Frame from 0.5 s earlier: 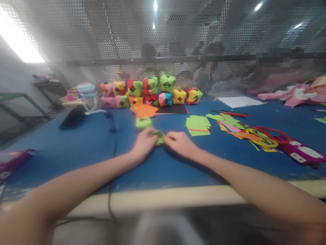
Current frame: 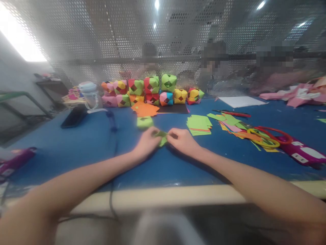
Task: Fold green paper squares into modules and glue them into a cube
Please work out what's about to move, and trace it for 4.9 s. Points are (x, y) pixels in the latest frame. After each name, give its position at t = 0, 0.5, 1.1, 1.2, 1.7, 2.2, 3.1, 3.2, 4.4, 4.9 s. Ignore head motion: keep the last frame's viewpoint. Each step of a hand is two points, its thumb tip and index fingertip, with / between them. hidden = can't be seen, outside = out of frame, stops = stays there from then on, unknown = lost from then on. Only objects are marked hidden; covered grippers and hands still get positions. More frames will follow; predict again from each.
green folded paper module: (162, 138) (162, 138) (162, 139) (162, 140) (163, 141) (163, 140) (163, 140) (163, 141) (199, 224) (198, 191)
blue hot glue gun: (111, 120) (111, 120) (111, 120) (111, 120) (111, 120) (111, 120) (111, 120) (111, 120) (111, 120) (135, 122)
left hand: (161, 138)/(161, 136) (162, 135)/(162, 137) (162, 138)/(161, 138) (162, 139)/(161, 138) (162, 140)/(165, 138) (161, 140)/(162, 138) (161, 139)/(161, 138) (161, 140)/(162, 138) (190, 220)/(195, 216) (190, 204)/(207, 202)
right hand: (168, 137)/(168, 141) (168, 134)/(170, 139) (165, 136)/(169, 141) (166, 137)/(169, 141) (167, 137)/(168, 142) (165, 138)/(167, 141) (167, 138)/(173, 143) (167, 139)/(173, 144) (128, 138)/(126, 132) unknown

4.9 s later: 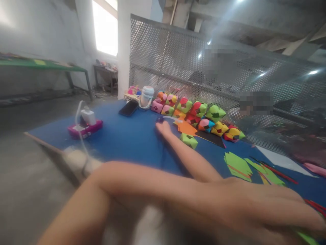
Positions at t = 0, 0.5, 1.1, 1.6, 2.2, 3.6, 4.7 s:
green folded paper module: (307, 238) (236, 138) (202, 152) (203, 154) stops
blue hot glue gun: (185, 133) (226, 152) (240, 170) (235, 169) (239, 170) (244, 170) (254, 168)
left hand: outside (231, 139)/(235, 135) (200, 154)/(204, 153) (201, 155)/(204, 156) (202, 155)/(205, 158) (202, 157)/(205, 161) (202, 157)/(205, 155)

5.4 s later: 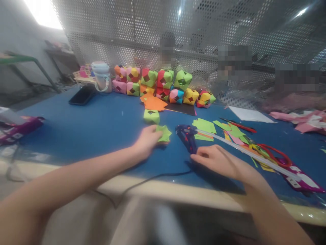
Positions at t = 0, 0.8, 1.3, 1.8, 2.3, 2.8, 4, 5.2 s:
green folded paper module: (164, 134) (174, 147) (174, 148) (175, 148) (176, 152) (176, 155) (174, 144) (162, 137)
blue hot glue gun: (187, 135) (187, 135) (187, 135) (187, 135) (187, 135) (187, 135) (187, 135) (194, 134)
left hand: (163, 136)/(166, 133) (173, 142)/(174, 143) (173, 141)/(172, 144) (175, 141)/(174, 144) (175, 145)/(176, 147) (181, 146)/(177, 149) (173, 146)/(168, 143) (162, 136)/(163, 138)
right hand: (190, 154)/(203, 164) (180, 145)/(182, 147) (178, 144)/(180, 144) (180, 144)/(179, 143) (180, 146)/(181, 149) (181, 147)/(179, 150) (182, 143)/(181, 147) (186, 137)/(184, 140)

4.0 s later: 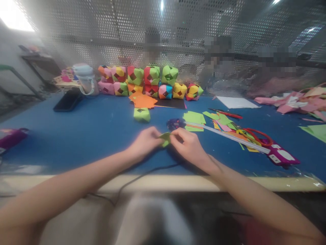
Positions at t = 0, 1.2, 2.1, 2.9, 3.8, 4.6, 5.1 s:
green folded paper module: (165, 140) (154, 134) stops
blue hot glue gun: (176, 124) (181, 127) (170, 139) (171, 140) (172, 138) stops
left hand: (165, 141)/(159, 139) (154, 134)/(155, 135) (152, 135)/(152, 137) stops
right hand: (171, 137)/(171, 141) (176, 131)/(175, 134) (168, 141)/(174, 144) (168, 142)/(174, 144) (169, 141)/(175, 143) stops

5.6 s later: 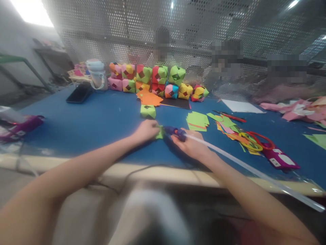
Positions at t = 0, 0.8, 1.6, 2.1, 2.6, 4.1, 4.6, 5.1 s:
green folded paper module: (159, 132) (160, 129) (170, 135) (171, 137) (171, 140) hidden (158, 128) (159, 129)
blue hot glue gun: (177, 133) (184, 126) (183, 123) (183, 123) (183, 123) (184, 126) (184, 126) (175, 136)
left hand: (157, 131)/(158, 134) (159, 129)/(159, 129) (174, 132)/(171, 135) (170, 132)/(170, 133) (173, 135)/(172, 136) unknown
right hand: (173, 137)/(178, 139) (180, 127)/(181, 133) (174, 132)/(175, 133) (175, 134)/(174, 133) (175, 136)/(177, 133) (183, 128)/(189, 133) (179, 130)/(176, 127) (172, 138)/(176, 140)

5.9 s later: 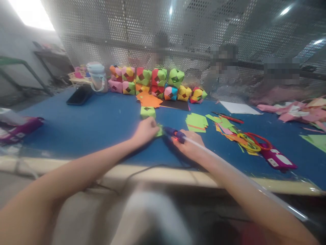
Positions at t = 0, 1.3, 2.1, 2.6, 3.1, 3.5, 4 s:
green folded paper module: (159, 131) (159, 127) (158, 126) (162, 131) (162, 133) (163, 136) (163, 140)
blue hot glue gun: (175, 135) (178, 132) (183, 124) stops
left hand: (156, 129)/(154, 129) (155, 126)/(153, 126) (155, 125)/(154, 124) (162, 128)/(160, 127) (163, 127)/(161, 128) (165, 130)/(163, 131) (164, 133)/(164, 133)
right hand: (172, 138)/(178, 140) (175, 136)/(177, 137) (185, 134)/(198, 146) (165, 129)/(168, 129) (166, 130)/(167, 130) (170, 133)/(166, 136) (167, 132)/(168, 136)

